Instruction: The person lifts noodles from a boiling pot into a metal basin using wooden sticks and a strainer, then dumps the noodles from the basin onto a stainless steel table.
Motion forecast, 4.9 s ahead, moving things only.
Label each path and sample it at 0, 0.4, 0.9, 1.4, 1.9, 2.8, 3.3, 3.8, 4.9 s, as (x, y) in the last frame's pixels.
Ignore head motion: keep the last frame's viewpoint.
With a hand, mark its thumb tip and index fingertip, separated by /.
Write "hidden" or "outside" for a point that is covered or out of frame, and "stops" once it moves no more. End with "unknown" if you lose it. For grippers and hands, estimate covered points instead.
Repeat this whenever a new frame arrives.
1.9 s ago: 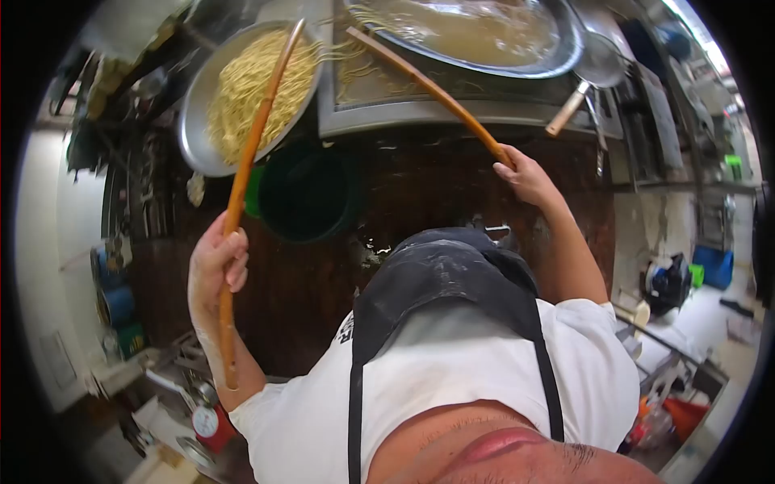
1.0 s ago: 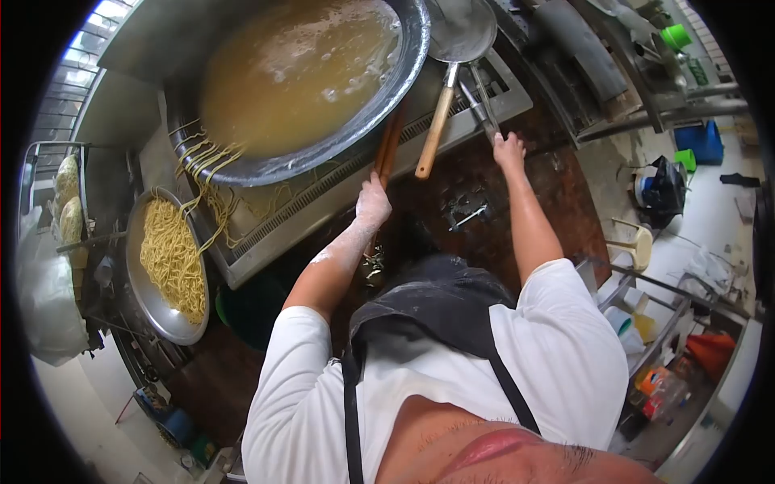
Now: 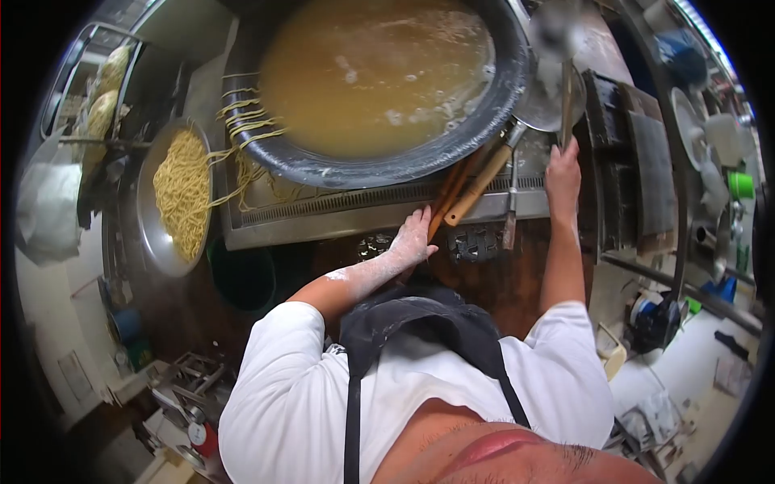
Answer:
long wooden stick: (443, 200) (424, 192) (378, 237) stops
long wooden stick: (451, 203) (432, 198) (386, 247) stops
metal-handled mesh strainer: (567, 63) (426, 4) (311, 79) (213, 153) (212, 136) (317, 112) (329, 83) (446, 147) (342, 59)
yellow noodles: (183, 191) (183, 191) (183, 191) (244, 86) (189, 194) stops
left hand: (434, 249)/(426, 205) (427, 247)/(416, 217) (348, 270)/(326, 247) (293, 303)/(273, 281) (267, 305)/(250, 284) (286, 280)/(271, 266) (285, 290)/(270, 273) (293, 277)/(279, 257) (288, 290)/(270, 274)
right hand: (555, 147)/(571, 137) (453, 32)/(457, 30) (348, 125)/(357, 129) (255, 217)/(268, 216) (269, 213)/(278, 196) (372, 159)/(372, 139) (393, 133)/(386, 115) (555, 271)/(555, 224) (402, 115)/(406, 106)

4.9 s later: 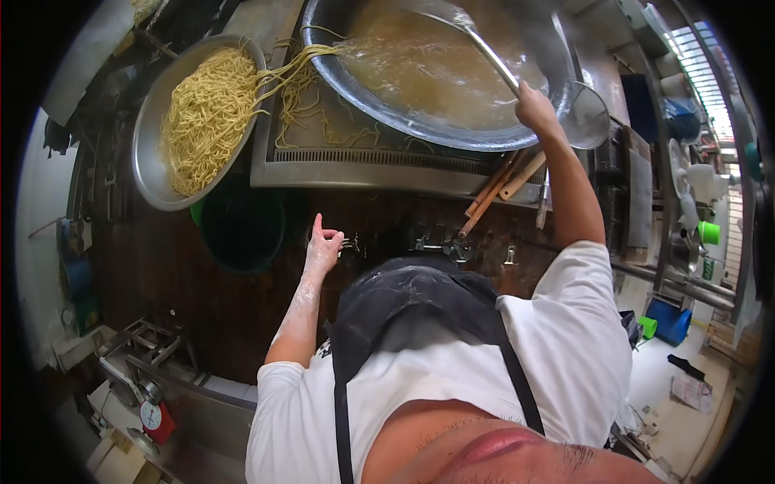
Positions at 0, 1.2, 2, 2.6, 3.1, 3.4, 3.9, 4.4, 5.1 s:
metal-handled mesh strainer: (473, 35) (453, 30) (384, 79) (242, 71) (539, 40) (517, 36) (416, 29) (351, 55) (440, 23)
yellow noodles: (209, 119) (209, 119) (368, 39) (209, 118) (209, 118) (209, 118) (209, 118) (332, 20) (209, 119)
left hand: (341, 235)/(316, 215) (343, 241)/(318, 227) (323, 248)/(300, 228) (315, 247)/(292, 225) (336, 232)/(310, 214) (338, 237)/(311, 224) (329, 250)/(304, 235) (316, 253)/(292, 232) (316, 254)/(292, 235)
right hand: (524, 97)/(523, 92) (469, 70)/(474, 74) (397, 145)/(407, 148) (317, 145)/(322, 133) (531, 94)/(543, 97) (523, 72)/(521, 73) (419, 79)/(423, 83) (355, 135)/(360, 133) (491, 131)/(497, 114)

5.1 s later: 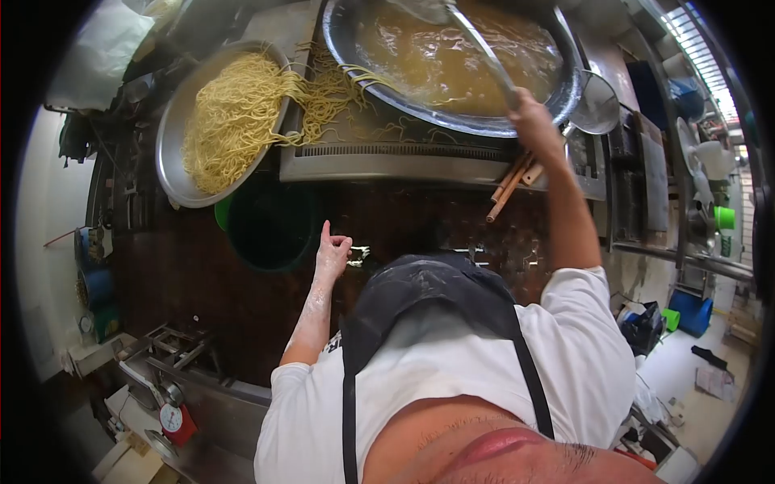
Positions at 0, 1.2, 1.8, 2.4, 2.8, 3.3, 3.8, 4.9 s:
metal-handled mesh strainer: (457, 16) (439, 36) (515, 63) (457, 77) (438, 19) (511, 29) (532, 107) (519, 33)
left hand: (349, 240)/(325, 223) (365, 229)/(340, 216) (366, 226)/(346, 203) (367, 218)/(344, 202) (365, 228)/(340, 215) (361, 227)/(338, 208) (376, 208)/(356, 189) (366, 222)/(345, 202)
right hand: (512, 110)/(516, 94) (468, 65)/(471, 66) (602, 141)/(602, 117) (511, 127)/(512, 129) (463, 44)/(466, 47) (566, 93)/(573, 80) (603, 169)/(604, 157) (565, 90)/(568, 82)

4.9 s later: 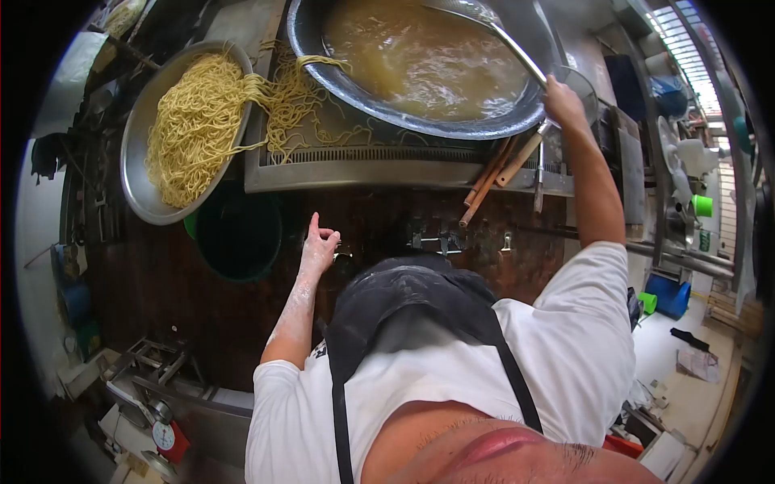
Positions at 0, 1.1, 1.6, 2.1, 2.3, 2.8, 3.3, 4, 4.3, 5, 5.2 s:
metal-handled mesh strainer: (499, 31) (463, 20) (473, 14) (530, 46) (516, 31) (443, 13) (416, 61) (330, 99) (226, 105) (535, 44) (500, 37)
yellow noodles: (195, 127) (195, 127) (195, 127) (195, 127) (195, 127) (195, 127) (195, 127) (326, 31) (196, 129) stops
left hand: (336, 235)/(313, 214) (350, 218)/(325, 205) (334, 243)/(310, 225) (305, 251)/(282, 236) (309, 239)/(283, 229) (330, 257)/(304, 250) (329, 245)/(305, 230) (298, 278)/(276, 259) (312, 263)/(287, 243) (343, 238)/(316, 224) (349, 238)/(320, 225)
right hand: (546, 93)/(549, 84) (487, 52)/(490, 52) (504, 73)/(505, 68) (516, 86)/(523, 98) (512, 71)/(512, 75) (469, 49)/(473, 53) (448, 113)/(452, 112) (354, 186)/(366, 188) (307, 169)/(309, 156) (540, 88)/(546, 87) (511, 65)/(509, 66)

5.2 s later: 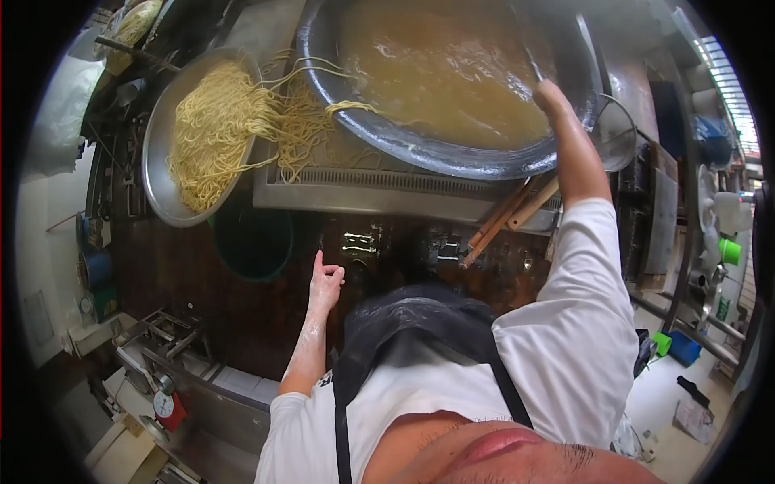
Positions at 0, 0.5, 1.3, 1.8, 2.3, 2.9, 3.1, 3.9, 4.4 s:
metal-handled mesh strainer: (530, 58) (427, 71) (240, 119) (547, 167) (438, 87) (472, 41) (534, 60) (495, 105) (459, 20)
left hand: (341, 270)/(317, 252) (332, 274)/(309, 257) (319, 281)/(297, 258) (332, 256)/(315, 232) (331, 267)/(311, 251) (324, 271)/(305, 251) (327, 265)/(309, 242) (335, 248)/(315, 231) (341, 262)/(319, 247)
right hand: (540, 93)/(539, 93) (469, 135)/(473, 133) (345, 201)/(353, 185) (631, 278)/(634, 250) (497, 144)/(498, 142) (546, 101)/(544, 88) (607, 158)/(611, 131) (547, 170)/(550, 168) (493, 47)/(496, 50)

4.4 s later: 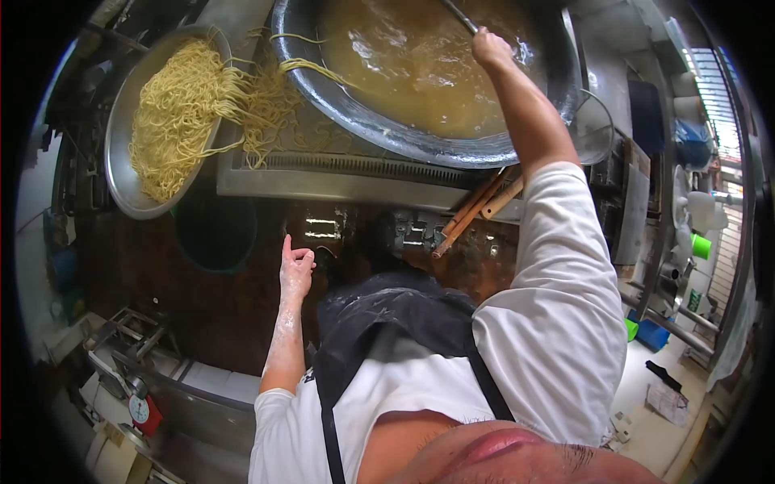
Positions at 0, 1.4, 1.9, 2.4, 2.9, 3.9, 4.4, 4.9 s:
metal-handled mesh strainer: (448, 5) (475, 14) (497, 22) (503, 116) (557, 69) (422, 54) (357, 125) (170, 115)
left hand: (311, 252)/(287, 237) (312, 249)/(288, 235) (306, 264)/(282, 245) (272, 298)/(252, 275) (281, 274)/(260, 256) (296, 252)/(275, 235) (262, 271)/(246, 248) (251, 277)/(233, 255)
right hand: (480, 35)/(482, 38) (506, 55)/(508, 56) (504, 102)/(507, 98) (465, 169)/(463, 181) (531, 112)/(532, 121) (469, 114)/(469, 102) (377, 216)/(386, 208) (268, 198)/(264, 170)

